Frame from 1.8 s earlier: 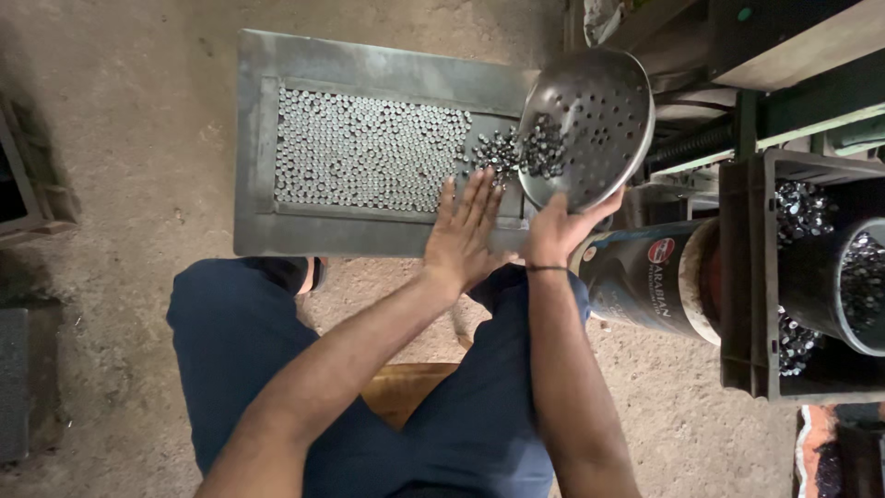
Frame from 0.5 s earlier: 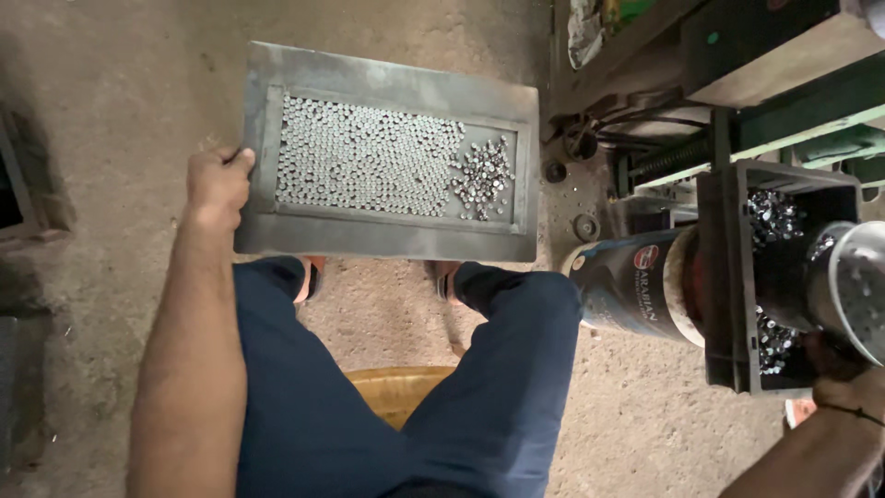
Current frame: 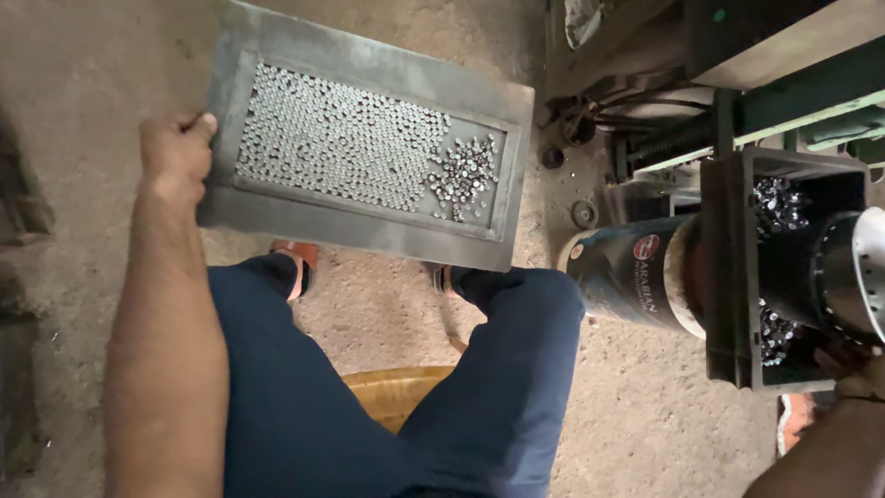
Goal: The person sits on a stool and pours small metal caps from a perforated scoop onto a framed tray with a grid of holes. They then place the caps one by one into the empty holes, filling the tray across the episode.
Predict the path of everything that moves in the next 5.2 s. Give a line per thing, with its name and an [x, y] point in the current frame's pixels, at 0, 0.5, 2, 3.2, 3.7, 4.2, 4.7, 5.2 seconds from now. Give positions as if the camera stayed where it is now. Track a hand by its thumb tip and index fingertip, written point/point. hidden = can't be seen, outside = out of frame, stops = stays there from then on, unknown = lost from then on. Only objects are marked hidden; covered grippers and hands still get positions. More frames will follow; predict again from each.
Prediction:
left hand: [216, 117]/[216, 119] [255, 98]/[242, 72] [468, 181]/[461, 178] [471, 177]/[466, 180] [469, 174]/[462, 164] [474, 190]/[470, 188] [468, 188]/[461, 183] [463, 169]/[460, 166]
right hand: [809, 324]/[819, 317] [740, 242]/[746, 241] [496, 176]/[505, 172] [495, 175]/[501, 172] [500, 176]/[506, 172] [497, 187]/[501, 181] [494, 179]/[499, 175] [485, 179]/[492, 172]

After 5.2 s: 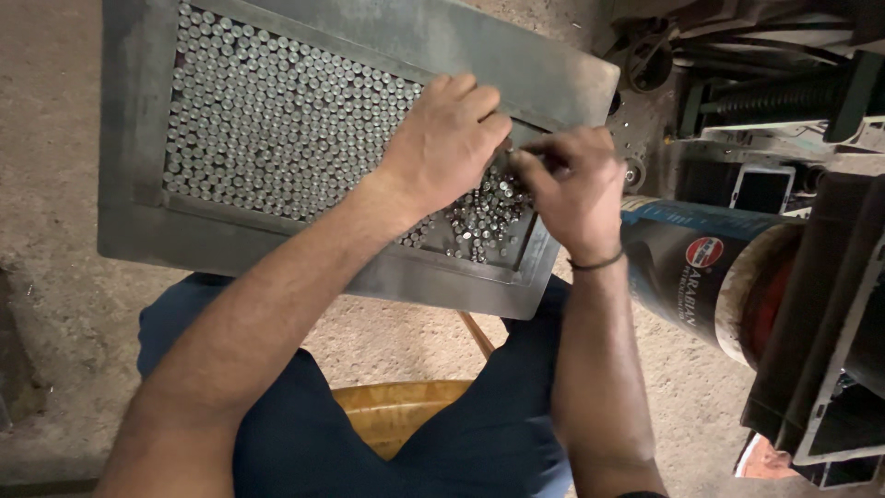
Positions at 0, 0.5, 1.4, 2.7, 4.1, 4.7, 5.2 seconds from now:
left hand: [494, 143]/[490, 138] [480, 149]/[481, 145] [481, 166]/[478, 159] [477, 160]/[473, 154] [481, 166]/[473, 161] [486, 157]/[480, 154] [476, 160]/[473, 157]
right hand: [521, 157]/[532, 149] [529, 159]/[538, 150] [523, 162]/[532, 155] [523, 164]/[532, 161] [522, 177]/[530, 164] [527, 165]/[535, 157] [524, 173]/[537, 163]

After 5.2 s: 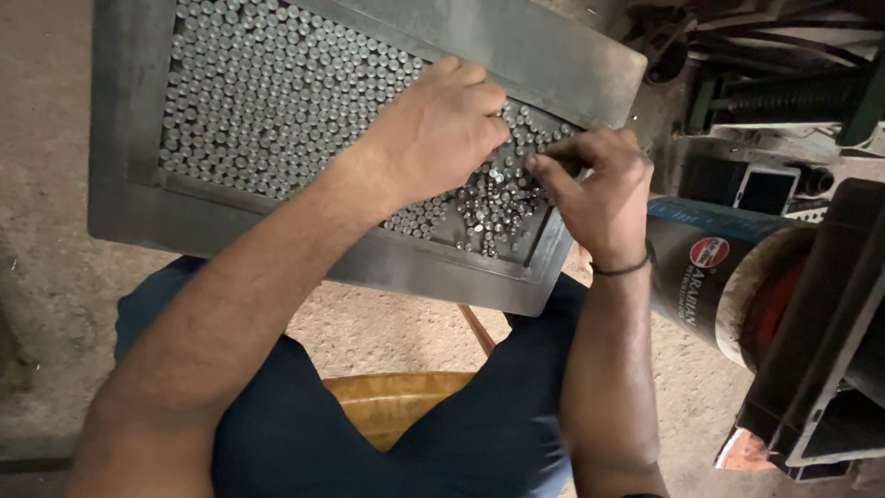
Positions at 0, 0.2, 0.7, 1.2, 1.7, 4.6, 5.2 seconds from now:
left hand: [486, 149]/[482, 146] [485, 152]/[481, 145] [495, 174]/[488, 163] [490, 168]/[488, 157] [496, 167]/[489, 145] outside [496, 193]/[485, 185]
right hand: [534, 165]/[548, 155] [545, 179]/[551, 164] [550, 161]/[559, 149] [541, 169]/[547, 158] [547, 147]/[556, 140] [587, 139]/[591, 137] [518, 182]/[524, 174]

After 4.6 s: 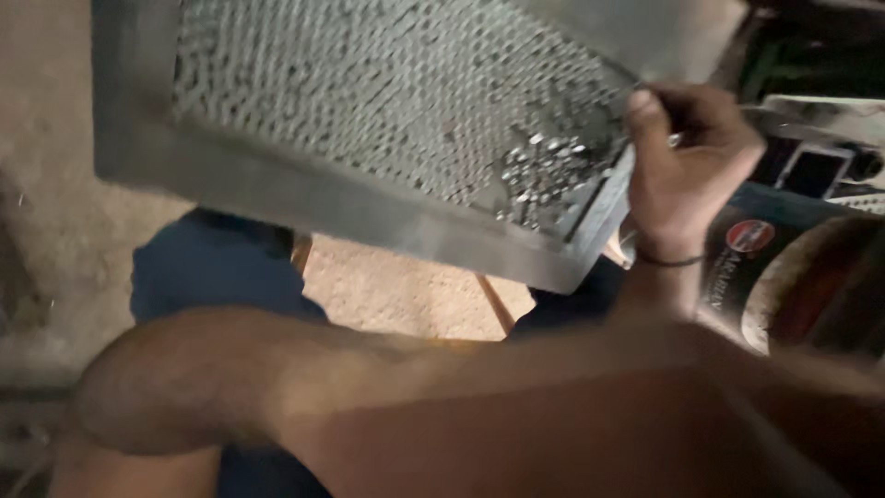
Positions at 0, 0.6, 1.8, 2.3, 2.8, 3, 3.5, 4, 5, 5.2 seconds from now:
left hand: outside [534, 157]/[522, 147] [507, 126]/[509, 123] [509, 140]/[511, 135] [505, 130]/[511, 123] [512, 134]/[511, 128] [527, 134]/[523, 133] [532, 134]/[526, 130] [504, 137]/[502, 138] [508, 131]/[506, 131]
right hand: [643, 102]/[646, 101] [558, 146]/[566, 138] [550, 143]/[557, 135] [557, 134]/[565, 130] [559, 141]/[569, 136] [561, 150]/[567, 141] [574, 141]/[582, 133] [583, 144]/[594, 136] [570, 178]/[577, 165] [573, 159]/[587, 150]

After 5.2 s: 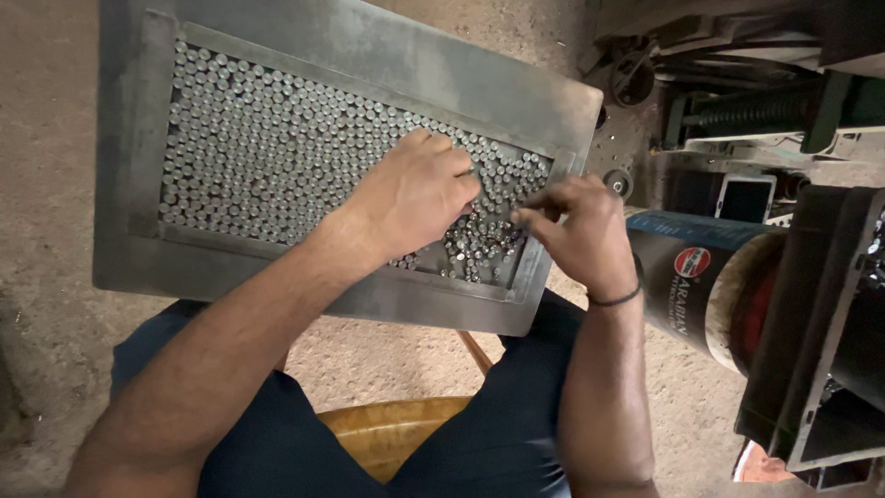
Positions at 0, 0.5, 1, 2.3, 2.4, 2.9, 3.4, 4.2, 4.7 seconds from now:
left hand: [456, 201]/[455, 200] [457, 209]/[454, 201] [458, 200]/[452, 193] [461, 219]/[459, 219] [457, 214]/[459, 214] [464, 202]/[459, 205] [463, 211]/[460, 205] [464, 202]/[464, 201] [455, 215]/[458, 212]
right hand: [517, 216]/[528, 208] [511, 232]/[515, 219] [534, 227]/[537, 218] [517, 215]/[521, 208] [516, 216]/[522, 209] [506, 231]/[508, 221] [501, 223]/[508, 215] stops

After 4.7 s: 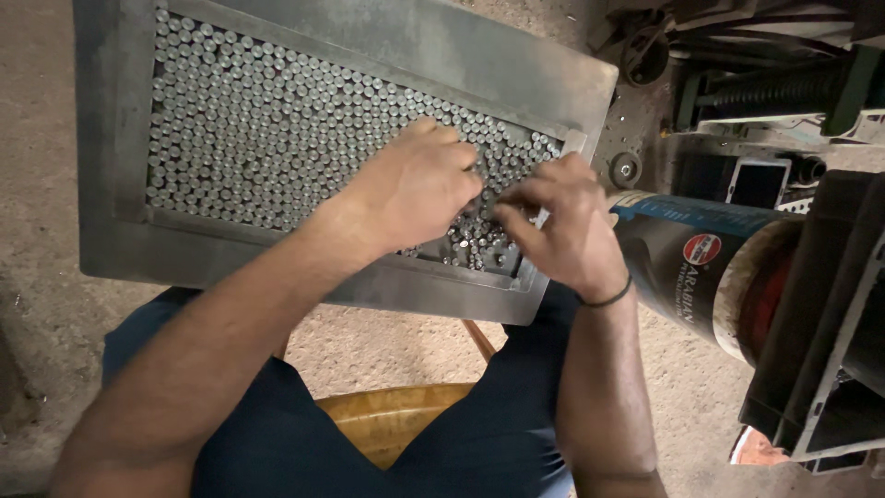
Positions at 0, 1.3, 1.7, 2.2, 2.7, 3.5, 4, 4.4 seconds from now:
left hand: [458, 199]/[462, 195] [448, 185]/[450, 178] [439, 200]/[445, 199] [443, 184]/[452, 181] [432, 208]/[433, 207] [440, 218]/[436, 214] [439, 212]/[435, 208] [436, 204]/[435, 205]
right hand: [501, 210]/[507, 202] [498, 199]/[503, 192] [490, 210]/[497, 202] [487, 213]/[493, 202] [476, 205]/[489, 196] [483, 214]/[491, 205] [475, 236]/[477, 224] [482, 217]/[487, 207]

